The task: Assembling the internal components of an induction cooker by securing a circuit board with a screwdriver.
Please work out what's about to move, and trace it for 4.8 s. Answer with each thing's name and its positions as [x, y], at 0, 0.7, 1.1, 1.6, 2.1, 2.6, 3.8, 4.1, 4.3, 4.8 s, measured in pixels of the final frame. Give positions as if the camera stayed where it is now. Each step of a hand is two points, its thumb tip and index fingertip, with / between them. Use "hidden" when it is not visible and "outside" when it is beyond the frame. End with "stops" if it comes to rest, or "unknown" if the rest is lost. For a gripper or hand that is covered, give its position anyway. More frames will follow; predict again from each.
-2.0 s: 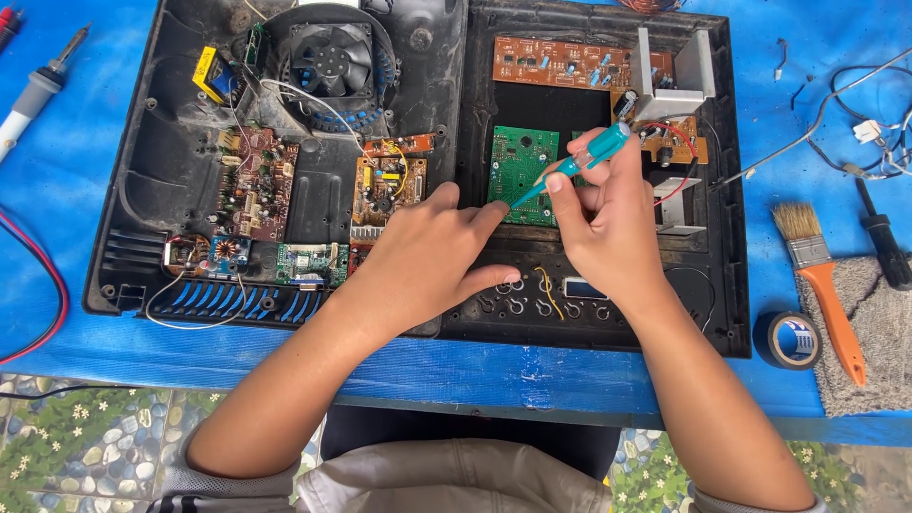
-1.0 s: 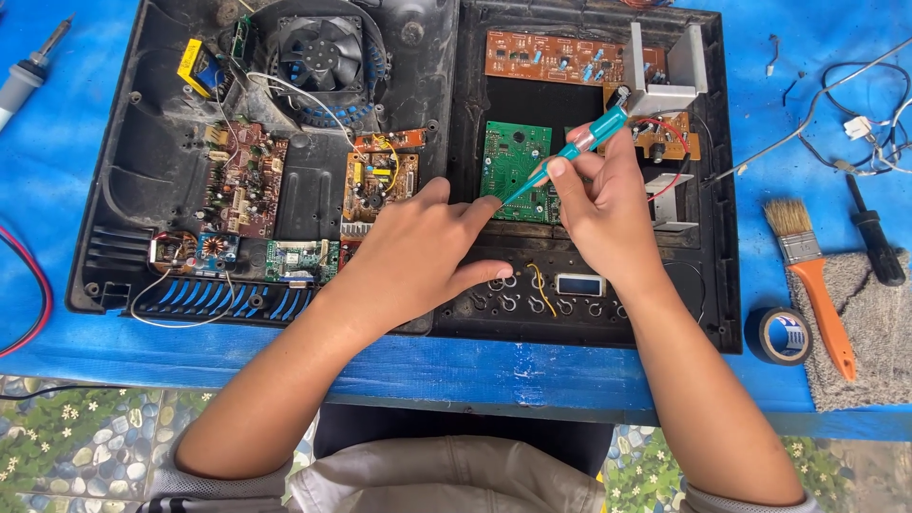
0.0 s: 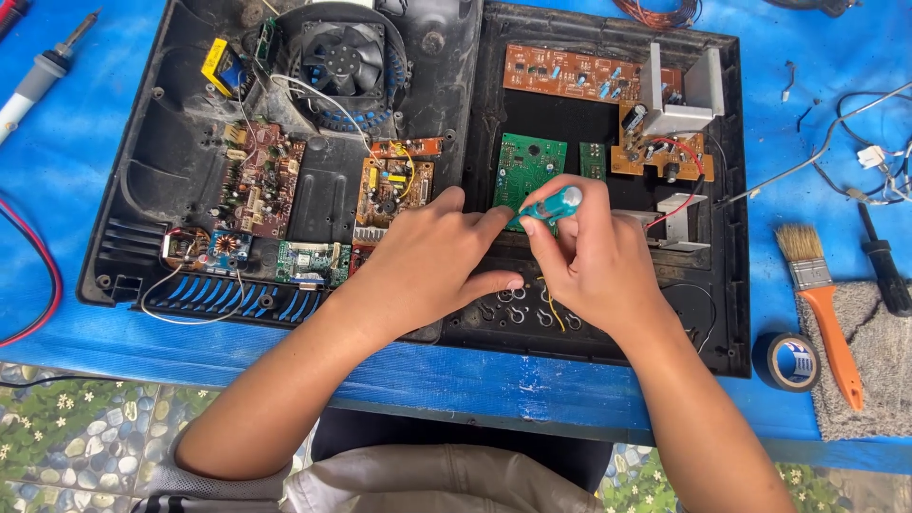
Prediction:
teal screwdriver: [549, 208] [579, 186] [631, 220] [524, 209] [526, 211] [523, 215] [522, 218] [522, 226] stops
left hand: [514, 284]/[502, 220] [510, 280]/[502, 210] [505, 283]/[497, 212] [505, 274]/[494, 202] [507, 266]/[496, 194] [509, 270]/[494, 198] [503, 268]/[496, 187] [501, 268]/[496, 186] [502, 272]/[500, 190] [500, 278]/[506, 193]
right hand: [531, 217]/[552, 211] [567, 200]/[580, 180] [605, 213]/[607, 203] [502, 229]/[513, 186] [501, 225]/[512, 193] [504, 226]/[514, 198] [529, 224]/[515, 203] [532, 233]/[517, 209] [538, 240]/[518, 213] [537, 240]/[511, 217]

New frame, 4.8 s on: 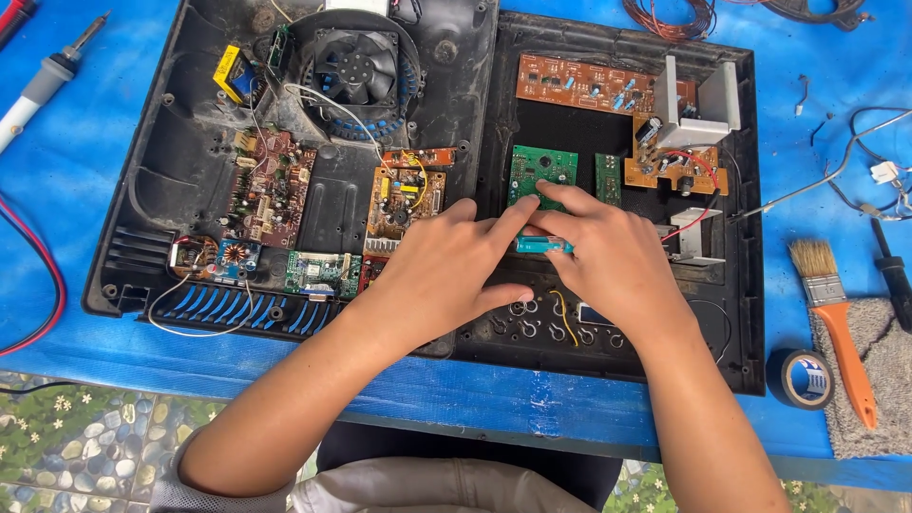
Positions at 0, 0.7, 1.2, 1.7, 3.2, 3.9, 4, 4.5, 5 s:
right hand: [555, 254]/[528, 230] [543, 245]/[531, 214] [545, 243]/[528, 221] [552, 238]/[528, 224] [539, 246]/[529, 217] [535, 251]/[533, 209] [533, 250]/[534, 208] [533, 250]/[531, 214] [532, 250]/[530, 221]

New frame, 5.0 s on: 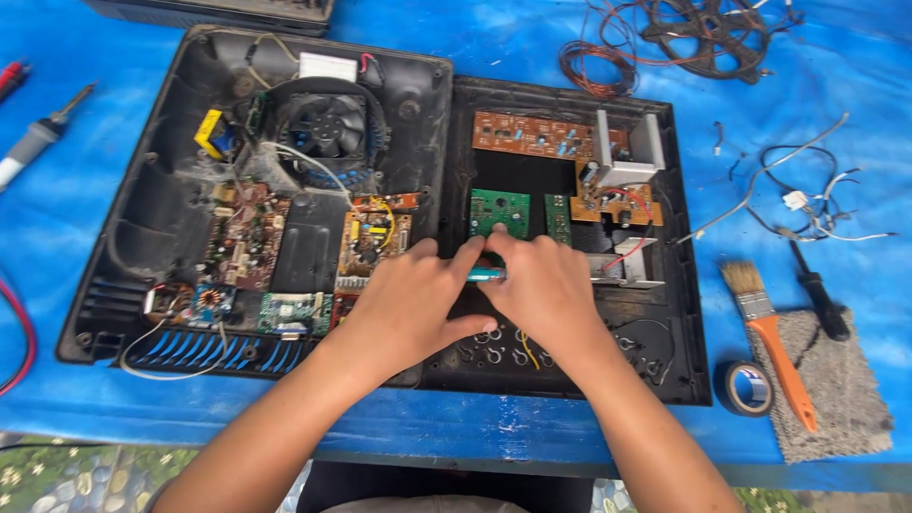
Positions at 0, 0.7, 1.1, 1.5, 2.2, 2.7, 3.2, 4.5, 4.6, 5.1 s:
teal screwdriver: [487, 275] [488, 273] [490, 272] [493, 271] [507, 264] [512, 263] [514, 259] [511, 264] [511, 264] [563, 241]
left hand: [483, 325]/[477, 248] [484, 323]/[475, 247] [481, 321]/[474, 245] [481, 318]/[474, 241] [495, 327]/[499, 233] [488, 328]/[501, 232] [485, 332]/[499, 233] [485, 333]/[499, 242] [486, 334]/[498, 241] [500, 337]/[499, 231]
right hand: [491, 280]/[489, 255] [493, 275]/[488, 250] [490, 276]/[488, 253] [494, 276]/[488, 256] [519, 271]/[501, 247] [524, 268]/[505, 215] [526, 264]/[510, 205] [525, 270]/[508, 215] [523, 272]/[507, 214] [539, 214]/[522, 188]

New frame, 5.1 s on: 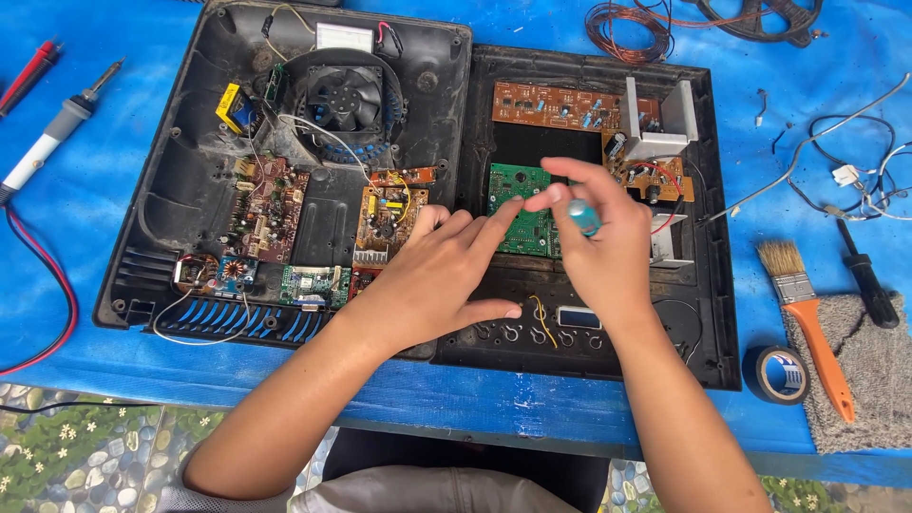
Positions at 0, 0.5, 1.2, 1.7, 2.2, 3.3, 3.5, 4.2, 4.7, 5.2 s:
teal screwdriver: [583, 217] [605, 207] [528, 262] [515, 276] [516, 285] [508, 284] stops
right hand: [558, 188]/[541, 160] [568, 185]/[582, 151] [515, 243]/[511, 253] [505, 265]/[518, 269] [508, 280]/[516, 280] [503, 287]/[513, 277] stops

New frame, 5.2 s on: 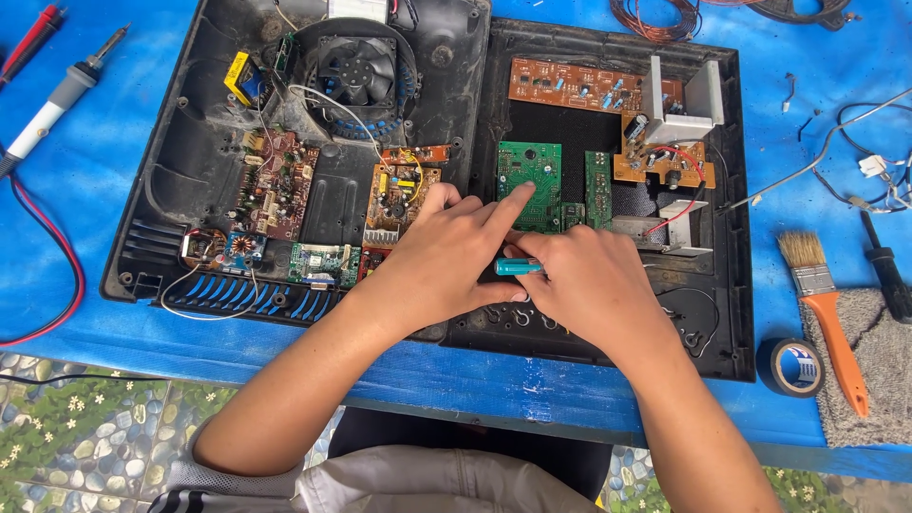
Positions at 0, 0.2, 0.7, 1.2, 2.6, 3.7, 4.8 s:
teal screwdriver: [520, 266] [524, 263] [549, 232] [556, 233] [556, 247] [561, 256] [561, 254]
left hand: [517, 298]/[525, 190] [519, 298]/[526, 190] [519, 288]/[528, 190] [508, 260]/[522, 204] [502, 216]/[505, 212] [500, 212]/[510, 217] [510, 233]/[512, 218]
right hand: [525, 270]/[524, 259] [524, 265]/[520, 253] [563, 244]/[551, 219] [567, 239]/[554, 220] [579, 257]/[550, 229] stops

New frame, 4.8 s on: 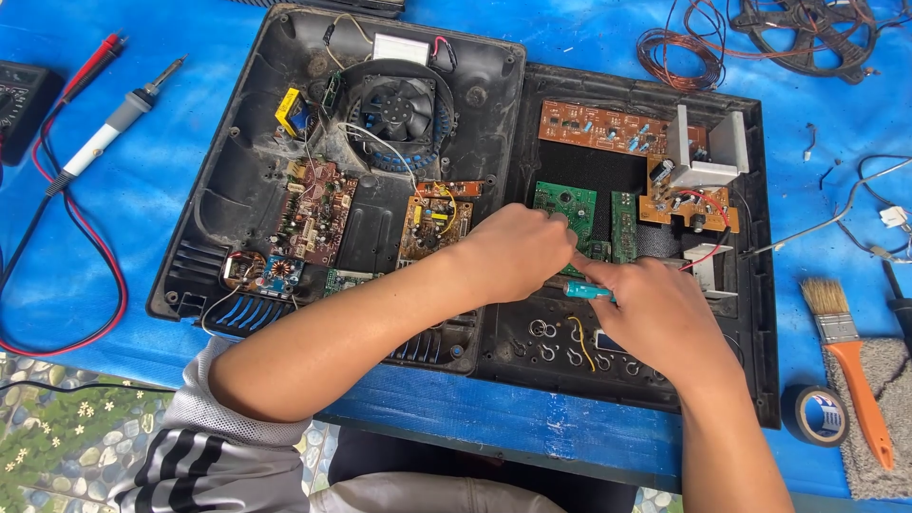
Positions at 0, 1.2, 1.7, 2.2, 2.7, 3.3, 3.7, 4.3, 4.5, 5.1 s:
left hand: [537, 267]/[540, 252] [541, 263]/[537, 257] [540, 270]/[534, 265] [540, 264]/[550, 241] [541, 259]/[545, 258] [538, 253]/[537, 261] [533, 252]/[535, 260] [533, 253]/[536, 251] [526, 248]/[533, 251] [516, 253]/[536, 253]

